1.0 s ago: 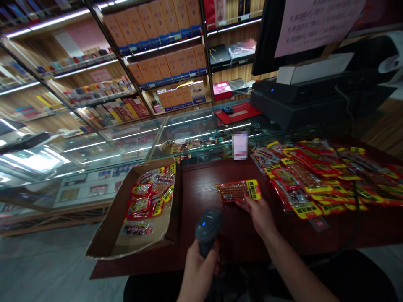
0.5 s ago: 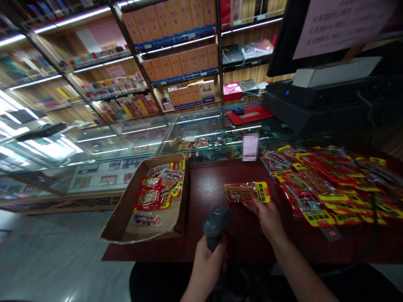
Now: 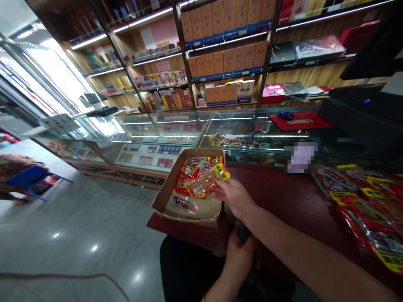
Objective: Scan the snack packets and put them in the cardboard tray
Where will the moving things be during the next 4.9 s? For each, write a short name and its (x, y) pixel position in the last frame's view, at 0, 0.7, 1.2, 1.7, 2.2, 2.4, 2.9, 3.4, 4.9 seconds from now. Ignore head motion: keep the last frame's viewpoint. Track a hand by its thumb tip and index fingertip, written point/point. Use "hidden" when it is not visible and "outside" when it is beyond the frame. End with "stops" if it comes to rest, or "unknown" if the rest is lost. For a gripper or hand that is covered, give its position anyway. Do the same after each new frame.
handheld barcode scanner: (242, 231) (250, 219) (248, 220) (269, 237) (268, 235) (266, 236) (270, 239) (256, 233) (243, 223)
wide snack packet with yellow label: (208, 180) (195, 195) stops
small red snack packet: hidden hidden (279, 209) (279, 209) (275, 206) (278, 203) (294, 203) (288, 196) (206, 184)
left hand: (259, 231)/(254, 233) (266, 231)/(255, 232) (263, 231)/(252, 230) (278, 259)/(273, 256) (277, 256)/(272, 253) (279, 260)/(271, 258) (280, 263)/(275, 262) (263, 253)/(259, 251) (255, 236)/(247, 238)
right hand: (213, 178)/(214, 179) (366, 208)/(375, 199) (283, 219)/(281, 209) (286, 223)/(291, 215) (277, 218)/(278, 194) (274, 205)/(274, 199) (304, 201)/(303, 199) (295, 195)/(300, 193) (385, 214)/(393, 214)

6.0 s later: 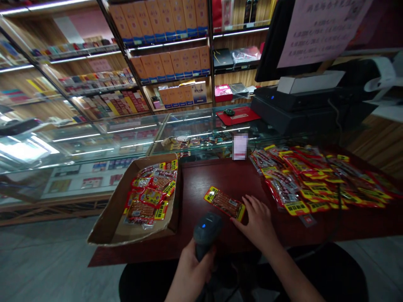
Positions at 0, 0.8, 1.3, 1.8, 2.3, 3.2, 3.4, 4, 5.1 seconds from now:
handheld barcode scanner: (208, 232) (208, 222) (192, 225) (196, 219) (196, 220) (216, 223) (217, 222) (199, 222) (200, 218)
yellow-ended snack stick packet: (225, 203) (233, 203) (156, 186) (141, 204) stops
slim clear snack packet: hidden hidden hidden hidden (253, 181) (223, 195) (221, 195) (204, 185) (147, 190)
slim clear snack packet: hidden hidden hidden hidden hidden hidden hidden (250, 162) (262, 160)
left hand: (216, 247)/(213, 247) (216, 235)/(212, 237) (202, 228)/(201, 234) (203, 227)/(201, 234) (206, 227)/(202, 233) (224, 237)/(221, 238) (224, 237)/(222, 238) (207, 229)/(206, 233) (209, 224)/(205, 231)
right hand: (235, 215)/(241, 198) (242, 211)/(245, 199) (159, 196)/(158, 177) (236, 173)/(234, 164) (260, 186)/(257, 175) (236, 199)/(230, 187) (236, 199)/(230, 187) (218, 187)/(215, 177) (264, 159)/(267, 156)

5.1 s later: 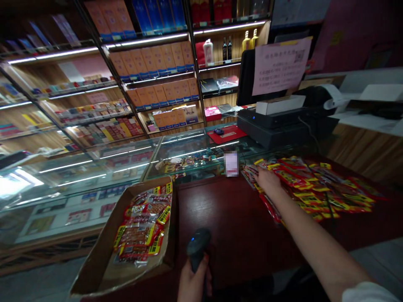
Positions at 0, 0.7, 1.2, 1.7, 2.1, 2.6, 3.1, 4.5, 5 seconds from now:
handheld barcode scanner: (198, 246) (203, 250) (216, 247) (208, 246) (198, 248) (195, 246) (203, 245) (217, 249) (203, 250)
slim clear snack packet: (253, 175) (225, 215) (224, 216) (227, 214) (171, 208) (134, 222) (134, 222) (134, 222) hidden
clear packet of dark red snacks: hidden (279, 205) (279, 205) (279, 205) (279, 205) (279, 205) (281, 205) (231, 213) (160, 201)
left hand: (207, 252)/(205, 260) (213, 260)/(209, 265) (226, 263)/(222, 268) (216, 259)/(213, 263) (207, 254)/(205, 259) (203, 252)/(203, 259) (209, 252)/(207, 260) (228, 268)/(224, 268) (213, 256)/(211, 259)
right hand: (256, 175)/(258, 170) (230, 218)/(228, 209) (231, 225)/(227, 211) (232, 221)/(230, 209) (180, 215)/(179, 200) (179, 209)/(173, 199) (276, 208)/(276, 199) (239, 224)/(237, 207) (159, 213)/(154, 198)

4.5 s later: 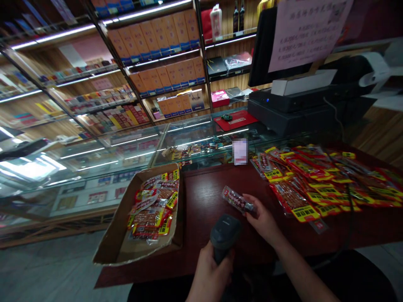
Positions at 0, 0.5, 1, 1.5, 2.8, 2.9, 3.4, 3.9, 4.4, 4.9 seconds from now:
handheld barcode scanner: (224, 235) (210, 235) (212, 230) (212, 230) (218, 235) (219, 235) (219, 233) (205, 234) (208, 229) (210, 227)
clear packet of dark red snacks: (238, 201) (168, 188) (154, 193) (154, 193) (154, 193) (154, 193) (154, 193) hidden hidden hidden
yellow-ended snack stick packet: (293, 201) (293, 201) (300, 204) (252, 206) (246, 206) (246, 206) (251, 208) (156, 187) (148, 196) (148, 196)
long slim clear snack packet: hidden hidden hidden (312, 215) (312, 215) (312, 215) (312, 215) (312, 215) (311, 215) (261, 202)
left hand: (235, 253)/(231, 253) (220, 241)/(218, 243) (221, 239)/(217, 244) (223, 238)/(218, 243) (222, 254)/(222, 255) (221, 254)/(222, 255) (225, 251)/(223, 252) (217, 241)/(213, 243) (219, 239)/(215, 242) (220, 237)/(217, 241)
right hand: (247, 213)/(245, 196) (166, 199)/(162, 185) (259, 186)/(257, 177) (253, 214)/(249, 208) (262, 219)/(252, 203) (262, 219)/(252, 203) (261, 216)/(256, 201) (167, 188)/(158, 174) (272, 202)/(271, 190) (248, 216)/(246, 201)

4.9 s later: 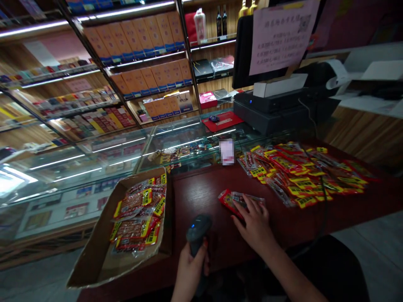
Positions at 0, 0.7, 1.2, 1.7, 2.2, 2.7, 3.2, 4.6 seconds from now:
handheld barcode scanner: (198, 231) (208, 237) (212, 239) (198, 237) (186, 238) (190, 235) (208, 232) (197, 243)
long slim clear snack packet: (248, 200) (247, 199) (245, 204) (224, 200) (130, 191) stops
small red snack packet: (229, 200) (233, 205) (233, 205) (233, 204) (233, 203) (233, 201) (239, 199) (211, 197)
left hand: (209, 240)/(206, 244) (218, 254)/(213, 256) (219, 258)/(217, 259) (205, 252)/(204, 253) (196, 244)/(194, 250) (200, 243)/(198, 247) (218, 248)/(214, 250) (206, 256)/(203, 262)
right hand: (236, 215)/(234, 201) (256, 205)/(248, 192) (257, 210)/(246, 196) (231, 205)/(222, 191) (138, 189)/(138, 170) (238, 207)/(241, 196) (243, 204)/(243, 192) (220, 208)/(221, 199)

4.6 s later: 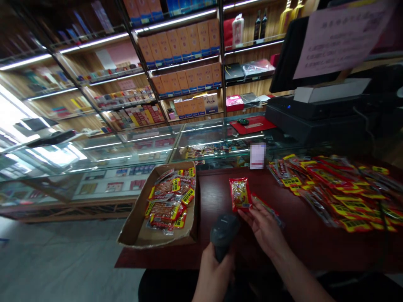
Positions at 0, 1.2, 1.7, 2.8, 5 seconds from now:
handheld barcode scanner: (224, 234) (226, 230) (253, 241) (255, 239) hidden
small red snack packet: (240, 194) (168, 181) (168, 181) (168, 181) hidden
red-edged clear snack packet: (268, 211) (261, 208) (264, 208) (266, 205) (164, 184)
left hand: (234, 248)/(229, 253) (239, 243)/(232, 247) (265, 262)/(260, 264) (265, 260)/(260, 263) unknown
right hand: (249, 206)/(250, 198) (264, 215)/(266, 205) (266, 216)/(272, 197) (274, 214)/(273, 198) (269, 214)/(261, 197)

